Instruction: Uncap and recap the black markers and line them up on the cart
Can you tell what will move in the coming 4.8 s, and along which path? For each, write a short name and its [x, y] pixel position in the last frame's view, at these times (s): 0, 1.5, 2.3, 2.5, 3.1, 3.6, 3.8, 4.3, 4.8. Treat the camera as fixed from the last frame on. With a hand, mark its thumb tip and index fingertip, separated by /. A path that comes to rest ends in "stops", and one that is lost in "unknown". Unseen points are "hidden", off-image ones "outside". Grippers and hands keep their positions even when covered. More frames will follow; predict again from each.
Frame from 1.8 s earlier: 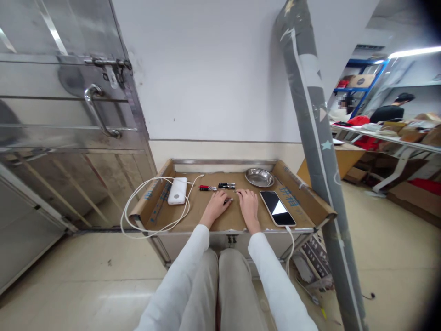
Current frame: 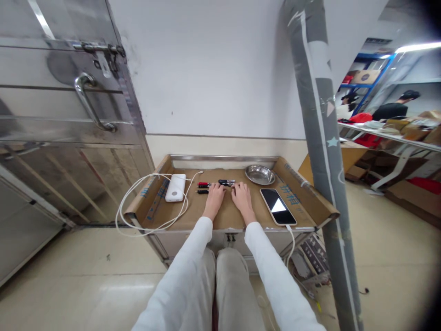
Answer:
black marker: [228, 186] [229, 184] [226, 185] [212, 189] [207, 187] stops
left hand: [224, 190]/[225, 191] [228, 190]/[232, 184] [225, 190]/[227, 188] [216, 192]/[217, 190] [209, 193]/[211, 190] [220, 192]/[224, 189] [223, 190]/[226, 189] stops
right hand: [235, 190]/[232, 188] [237, 188]/[235, 186] [231, 192]/[226, 184] [230, 192]/[228, 179] [228, 189]/[225, 183] [234, 187]/[231, 183] [234, 188]/[231, 187] [233, 188]/[231, 189] [232, 188]/[228, 190]

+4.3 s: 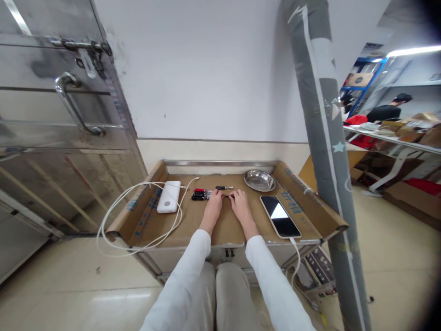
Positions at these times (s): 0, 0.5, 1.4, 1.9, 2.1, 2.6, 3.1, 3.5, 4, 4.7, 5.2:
black marker: [224, 188] [224, 188] [222, 195] [210, 199] [205, 202] [201, 204] [201, 204] [201, 204] [201, 204] [215, 203] [223, 199]
left hand: [223, 196]/[225, 196] [221, 197]/[227, 195] [221, 199]/[221, 196] [211, 201]/[212, 198] [208, 204]/[208, 200] [220, 204]/[223, 201] [224, 206]/[226, 204] [224, 206]/[226, 205] [225, 205]/[227, 205] [215, 207]/[215, 202] [226, 201]/[226, 200]
right hand: [232, 196]/[229, 197] [230, 196]/[227, 198] [235, 196]/[230, 196] [225, 205]/[225, 188] [228, 205]/[227, 193] [231, 206]/[225, 199] [231, 206]/[226, 200] [231, 206]/[226, 200] [231, 205]/[226, 200] [233, 207]/[223, 198] [231, 202]/[224, 196]

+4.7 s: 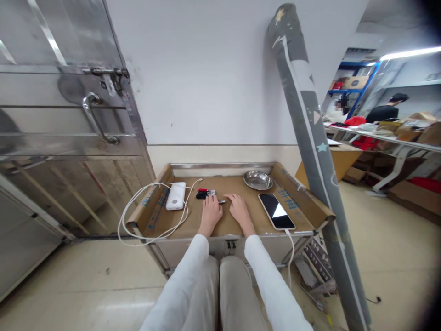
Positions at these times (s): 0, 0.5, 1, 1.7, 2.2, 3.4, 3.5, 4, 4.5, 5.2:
black marker: [217, 201] [225, 197] [226, 193] [220, 192] [221, 191] [227, 196] [227, 196] [226, 195] stops
left hand: [217, 204]/[217, 200] [227, 199]/[227, 197] [224, 194]/[224, 189] [216, 193]/[219, 190] [219, 195]/[223, 192] [225, 201]/[228, 202] [225, 200]/[227, 200] [222, 197]/[221, 194] [220, 198]/[218, 197] [213, 200]/[214, 195]
right hand: [234, 204]/[225, 196] [232, 200]/[225, 194] [232, 198]/[226, 193] [232, 197]/[228, 197] [240, 193]/[237, 193] [233, 197]/[229, 196] [232, 198]/[228, 196] [235, 199]/[230, 197] stops

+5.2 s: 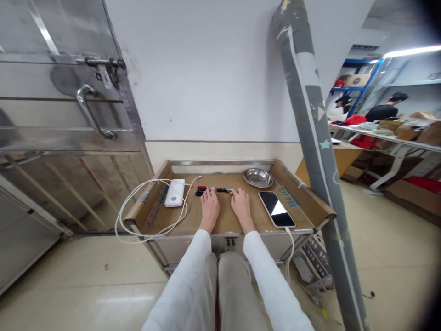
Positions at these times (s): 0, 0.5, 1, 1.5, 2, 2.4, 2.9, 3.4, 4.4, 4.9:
black marker: [203, 195] [204, 194] [210, 194] [222, 194] [222, 192] [221, 191] [220, 192] [218, 191] [226, 194] [224, 192]
left hand: [213, 197]/[213, 192] [208, 199]/[209, 194] [214, 198]/[214, 194] [224, 197]/[224, 194] [219, 192]/[219, 190] [216, 191]/[216, 189] [213, 190]/[213, 190] [207, 189]/[207, 189] [219, 201]/[225, 198] [222, 196]/[224, 197]
right hand: [235, 197]/[231, 195] [226, 200]/[220, 196] [230, 199]/[225, 193] [229, 199]/[224, 195] [231, 198]/[225, 190] [230, 197]/[226, 194] [232, 195]/[228, 194] [227, 194]/[225, 194] [229, 197]/[225, 195] [233, 196]/[228, 194]

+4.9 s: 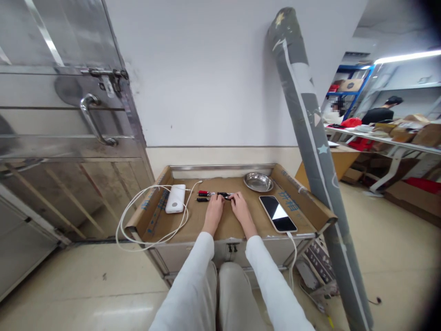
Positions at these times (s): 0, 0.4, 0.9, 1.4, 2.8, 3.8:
black marker: [204, 200] [204, 200] [205, 200] [207, 201] [222, 201] [223, 199]
left hand: [223, 201]/[225, 202] [218, 199]/[220, 198] [209, 202]/[211, 198] [210, 202]/[212, 199] [217, 196]/[214, 189] [215, 196]/[215, 193]

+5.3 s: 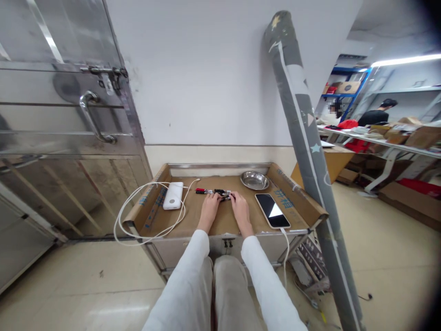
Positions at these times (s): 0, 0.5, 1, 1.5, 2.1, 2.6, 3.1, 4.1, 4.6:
black marker: [204, 192] [204, 192] [204, 192] [204, 192] [205, 192] [205, 192] [207, 197] [217, 192] [222, 196]
left hand: [221, 198]/[222, 200] [222, 201]/[224, 201] [217, 201]/[217, 199] [217, 200]/[219, 201] [209, 197]/[209, 195] [206, 197]/[207, 192] [208, 198]/[207, 198] [212, 192]/[211, 188] [221, 200]/[221, 199]
right hand: [232, 196]/[230, 195] [226, 200]/[222, 199] [227, 201]/[223, 199] [231, 201]/[226, 202] [231, 200]/[227, 200] [227, 203]/[220, 201] [228, 201]/[223, 191] [227, 198]/[223, 192] [231, 196]/[228, 193]

